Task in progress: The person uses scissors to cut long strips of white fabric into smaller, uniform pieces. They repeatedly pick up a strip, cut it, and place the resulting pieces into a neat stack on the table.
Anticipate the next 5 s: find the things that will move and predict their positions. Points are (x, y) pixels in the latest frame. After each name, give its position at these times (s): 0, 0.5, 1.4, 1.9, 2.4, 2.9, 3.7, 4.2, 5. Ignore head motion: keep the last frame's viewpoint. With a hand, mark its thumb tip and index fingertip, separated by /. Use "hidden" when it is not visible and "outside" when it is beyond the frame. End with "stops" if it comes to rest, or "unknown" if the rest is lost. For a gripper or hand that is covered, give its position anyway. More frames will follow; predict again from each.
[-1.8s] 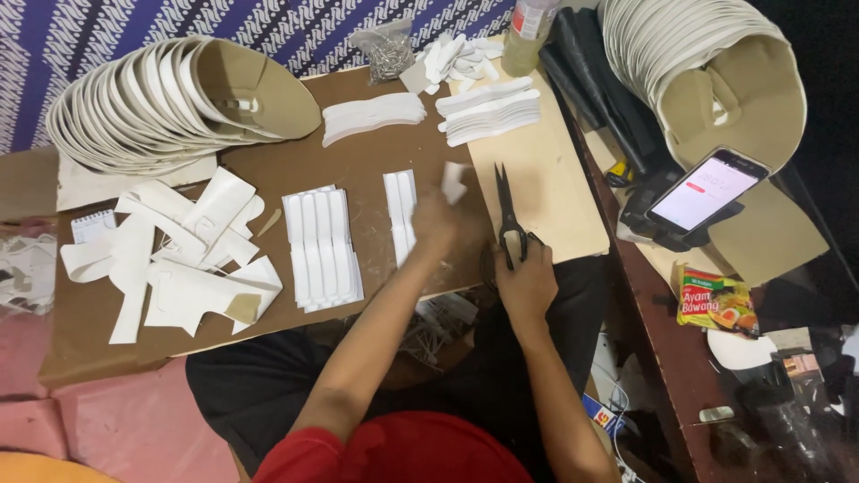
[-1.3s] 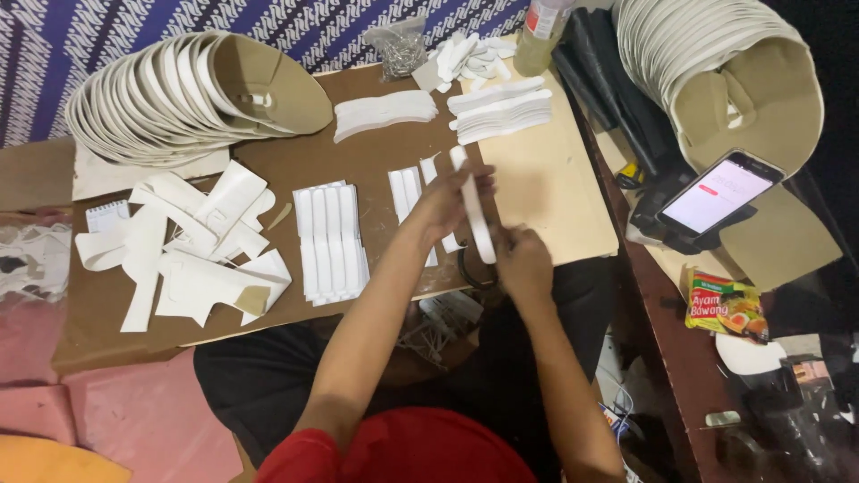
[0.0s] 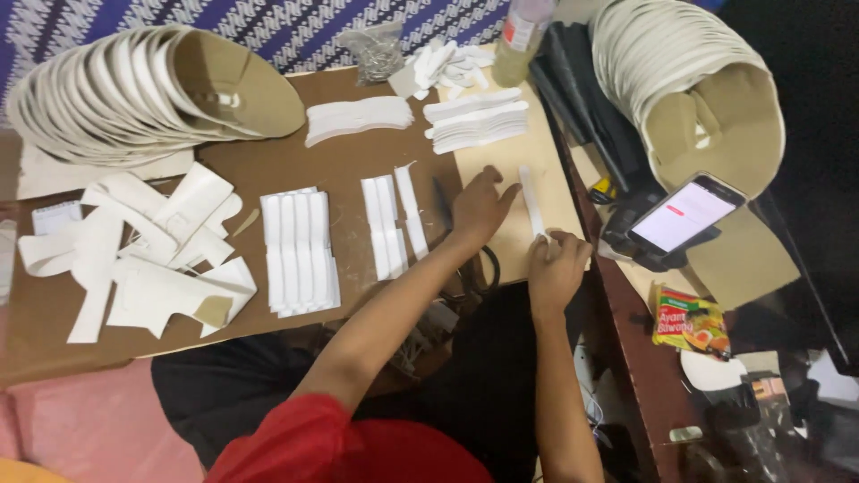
black scissors: (458, 241) (433, 242) (451, 277) (403, 380) (384, 375) (388, 376) (387, 379) (385, 380) (391, 386)
white fabric strip: (533, 209) (499, 244) stops
white fabric strip: (411, 211) (393, 196) (396, 277) (300, 226) (329, 261) (325, 270) (327, 268) (336, 264) (343, 294)
left hand: (517, 187)/(497, 181) (390, 198)/(386, 199) (349, 276)/(346, 264) (336, 307)/(332, 260) (350, 323)/(343, 277) (351, 332)/(343, 281) (356, 333)/(345, 278) (347, 310)/(333, 259) (354, 348)/(347, 278)
right hand: (542, 242)/(552, 238) (438, 278)/(464, 262) (390, 298)/(423, 290) (393, 416)/(383, 397) (380, 428)/(370, 399) (393, 421)/(377, 405) (395, 421)/(378, 421) (388, 427)/(389, 426) (387, 446)/(391, 426)

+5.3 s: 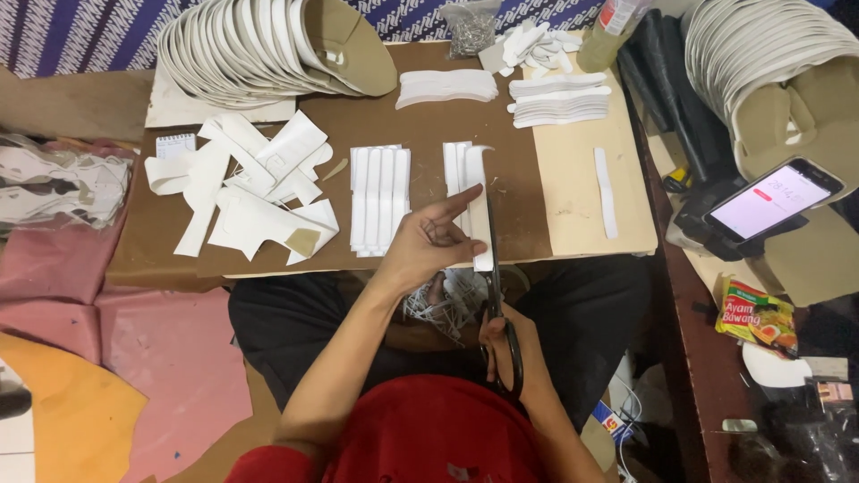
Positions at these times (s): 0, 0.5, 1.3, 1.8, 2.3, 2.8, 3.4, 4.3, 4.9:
white fabric strip: (478, 208) (459, 209) (461, 217) (480, 244) (482, 246) (480, 261) (484, 273) (458, 272) (452, 282)
left hand: (481, 254)/(481, 193) (469, 228)/(463, 176) (462, 218)/(462, 171) (481, 248)/(479, 193) (483, 252)/(481, 198) (483, 239)/(476, 185) (489, 249)/(480, 198) (486, 236)/(482, 240) (491, 240)/(488, 248)
right hand: (497, 321)/(484, 340) (490, 343)/(477, 346) (487, 346)/(478, 351) (500, 326)/(470, 328) (486, 305)/(467, 310) (491, 312)/(467, 318) (483, 304)/(474, 319) (499, 318)/(468, 301) (495, 321)/(464, 314)

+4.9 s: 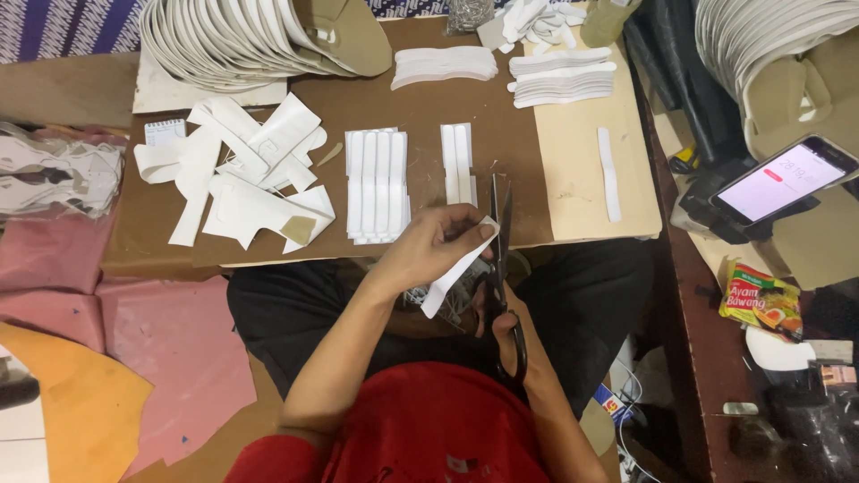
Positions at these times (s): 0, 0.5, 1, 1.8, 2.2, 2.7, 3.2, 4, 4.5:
black scissors: (501, 276) (503, 276) (502, 279) (503, 296) (500, 279) (499, 272) (500, 278) stops
white fabric strip: (454, 272) (451, 276) (445, 268) (447, 232) (475, 197) (465, 186) (469, 179) (477, 188) (474, 192)
left hand: (493, 228)/(491, 236) (491, 229)/(490, 238) (490, 232)/(491, 239) (477, 249)/(466, 242) (490, 213)/(471, 177) (488, 223)/(474, 191) (494, 230)/(485, 181) (484, 236)/(479, 178) (477, 235)/(482, 171)
right hand: (498, 312)/(467, 303) (515, 313)/(468, 294) (509, 309)/(470, 305) (521, 331)/(498, 341) (513, 308)/(472, 322) (510, 298)/(464, 301) (499, 307)/(460, 308) (490, 317)/(471, 328) (506, 331)/(489, 341)

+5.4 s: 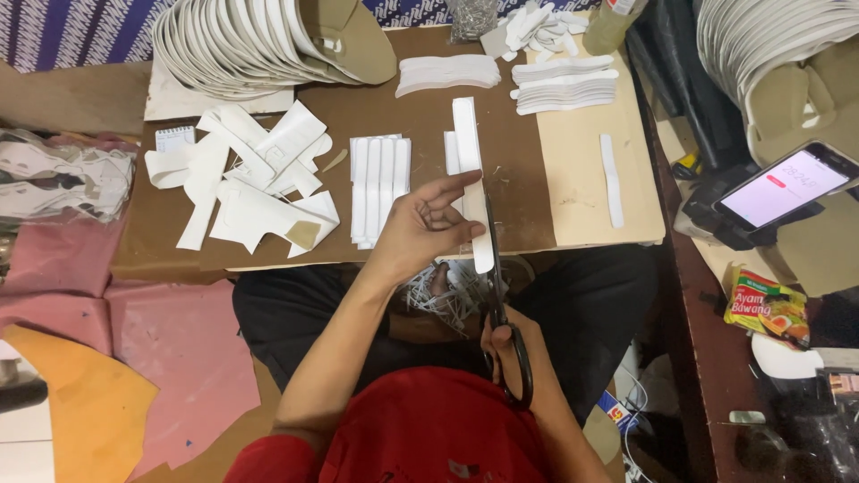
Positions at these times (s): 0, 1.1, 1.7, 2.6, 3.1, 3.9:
white fabric strip: (472, 185) (467, 221) (479, 240) (483, 243) (472, 250) (484, 267)
left hand: (476, 238)/(478, 179) (472, 222)/(458, 169) (480, 244)/(475, 192) (482, 251)/(481, 186) (468, 235)/(459, 174) (481, 258)/(478, 197)
right hand: (506, 333)/(490, 345) (495, 330)/(471, 323) (492, 338)/(460, 309) (505, 340)/(475, 271) (490, 343)/(461, 294) (495, 342)/(474, 297)

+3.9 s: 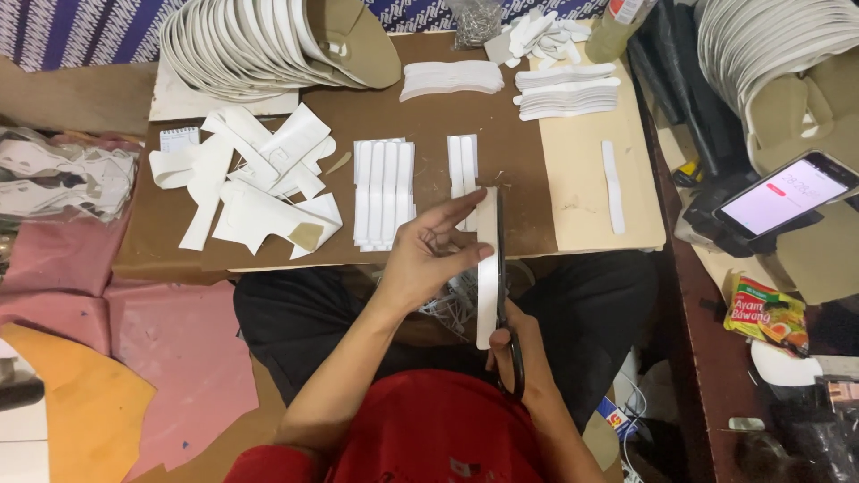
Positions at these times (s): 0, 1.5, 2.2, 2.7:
black scissors: (502, 293) (502, 295) (507, 294) (512, 308)
white fabric strip: (487, 268) (460, 285) (466, 262) (459, 258)
left hand: (485, 259)/(482, 199) (485, 245)/(477, 266) (492, 245)/(489, 257) (484, 262)/(476, 272)
right hand: (498, 342)/(476, 298) (491, 320)/(470, 339) (529, 342)/(482, 326) (539, 352)/(497, 341)

